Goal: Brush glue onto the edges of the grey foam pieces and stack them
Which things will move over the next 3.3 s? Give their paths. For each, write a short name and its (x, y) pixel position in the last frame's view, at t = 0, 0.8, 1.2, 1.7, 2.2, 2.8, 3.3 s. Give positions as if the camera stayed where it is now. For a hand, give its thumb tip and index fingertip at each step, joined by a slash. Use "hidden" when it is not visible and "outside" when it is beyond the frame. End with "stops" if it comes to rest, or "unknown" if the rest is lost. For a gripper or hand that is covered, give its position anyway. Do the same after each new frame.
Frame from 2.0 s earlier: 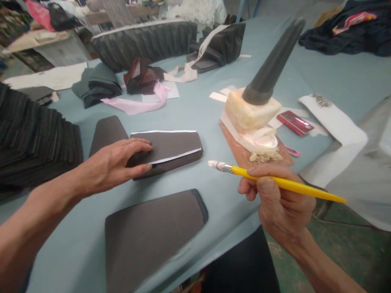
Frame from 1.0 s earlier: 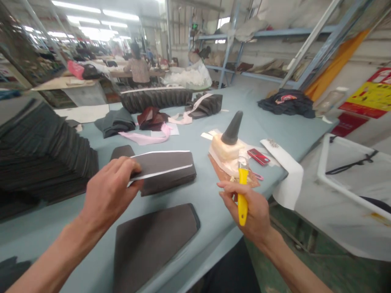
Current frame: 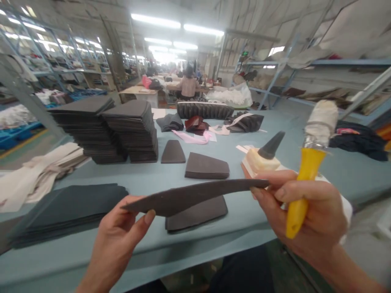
yellow glue brush: (309, 168) (247, 187) (237, 190) (240, 193) stops
grey foam piece: (192, 196) (201, 188) (198, 196) (202, 199) (202, 201) stops
left hand: (154, 208)/(150, 204) (175, 196)/(165, 204) (174, 201)/(162, 212) (178, 202)/(166, 214) stops
right hand: (247, 192)/(271, 197) (230, 185)/(245, 189) (222, 193)/(234, 193) (225, 197)/(236, 199) (227, 198)/(237, 197) stops

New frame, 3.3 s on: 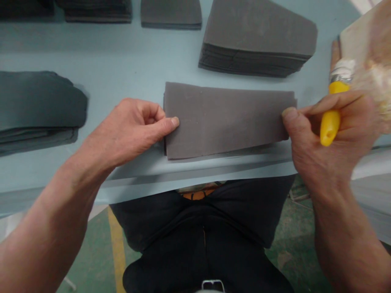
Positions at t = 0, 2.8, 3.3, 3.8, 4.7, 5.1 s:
yellow glue brush: (337, 100) (315, 86) (312, 86) (314, 90) (310, 89) (286, 100)
grey foam piece: (229, 120) (238, 114) (238, 114) (221, 120) (213, 122) (214, 124)
right hand: (281, 116)/(309, 115) (272, 110)/(286, 112) (270, 112)/(283, 110) (268, 116)/(278, 113) (273, 115)/(266, 117) (270, 119)/(256, 125)

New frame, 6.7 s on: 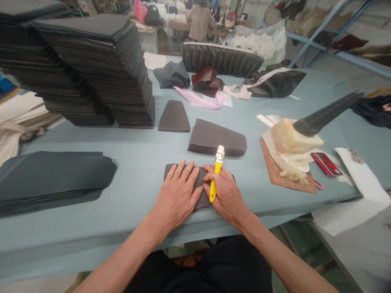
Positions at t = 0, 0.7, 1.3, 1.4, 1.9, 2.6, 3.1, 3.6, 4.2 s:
yellow glue brush: (217, 173) (247, 175) (239, 181) (236, 181) (247, 185) (265, 184) (256, 179) (252, 175) (241, 177)
grey foam piece: (199, 186) (203, 185) (193, 186) (189, 186) (191, 188) (195, 187) (195, 178) (200, 184) (189, 184)
left hand: (201, 187)/(200, 169) (190, 181)/(188, 163) (149, 179)/(161, 163) (142, 178)/(159, 163) (136, 178)/(158, 162) (195, 207)/(175, 161) (195, 200)/(201, 164) (189, 198)/(201, 162) (180, 198)/(194, 162)
right hand: (207, 184)/(204, 181) (225, 180)/(229, 176) (219, 185)/(224, 179) (216, 184)/(220, 178) (228, 183)/(234, 179) (250, 182)/(251, 178) (244, 180)/(243, 174) (238, 176)/(240, 170) (227, 175)/(231, 172)

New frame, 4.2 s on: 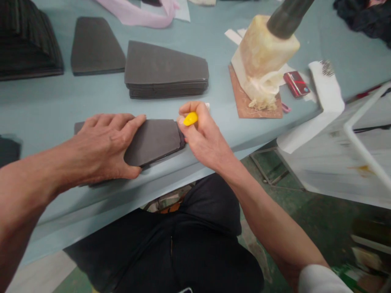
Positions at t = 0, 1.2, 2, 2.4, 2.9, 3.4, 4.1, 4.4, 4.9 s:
yellow glue brush: (194, 117) (151, 123) (127, 131) (107, 140) (110, 146) (114, 150) (114, 150) stops
grey foam piece: (134, 144) (62, 167) (29, 173) (39, 175) (55, 172) (56, 174) (61, 170) (64, 168) (76, 168)
left hand: (136, 163)/(142, 118) (60, 216)/(42, 197) outside/(38, 144) (39, 147)/(65, 131) (61, 141)/(82, 135) (66, 141)/(82, 138) (63, 142)/(82, 137) (59, 141)/(82, 137) (55, 141)/(81, 130)
right hand: (174, 119)/(180, 114) (136, 150)/(142, 142) (118, 179)/(123, 159) (101, 191)/(100, 171) (103, 189)/(104, 174) (102, 191)/(106, 179) (96, 191)/(105, 177) (96, 189)/(102, 177) (100, 187)/(99, 178)

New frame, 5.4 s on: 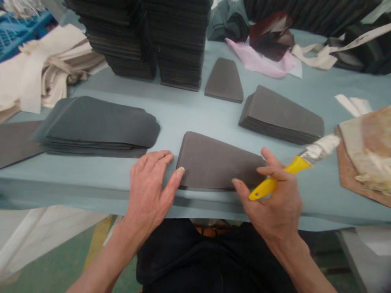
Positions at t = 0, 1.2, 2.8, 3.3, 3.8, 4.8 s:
yellow glue brush: (293, 168) (299, 158) (259, 152) (272, 158) (291, 167) (300, 173)
dark fabric panel: (99, 122) (99, 122) (99, 122) (102, 125) (99, 126) (108, 103)
left hand: (178, 170)/(175, 159) (186, 177)/(176, 153) (180, 193)/(171, 164) (110, 145)/(107, 124) (110, 142)/(112, 128) (30, 71)/(71, 48)
right hand: (231, 179)/(252, 172) (244, 187)/(268, 169) (239, 184)/(246, 168) unknown

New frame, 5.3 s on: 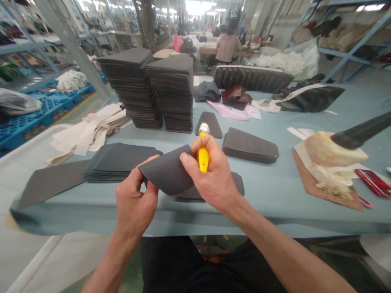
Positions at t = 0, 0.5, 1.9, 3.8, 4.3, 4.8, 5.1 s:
yellow glue brush: (203, 150) (196, 120) (255, 166) (258, 166) (269, 169) (313, 156) (298, 141)
dark fabric panel: (170, 171) (173, 171) (216, 180) (202, 183) (195, 189) stops
left hand: (158, 174)/(158, 160) (160, 163)/(167, 164) (192, 170)/(181, 178) unknown
right hand: (181, 158)/(192, 154) (171, 136)/(179, 122) (239, 172)/(250, 171) (239, 172)/(247, 174) (252, 172)/(255, 174) (293, 156)/(294, 159) (277, 143)/(278, 143)

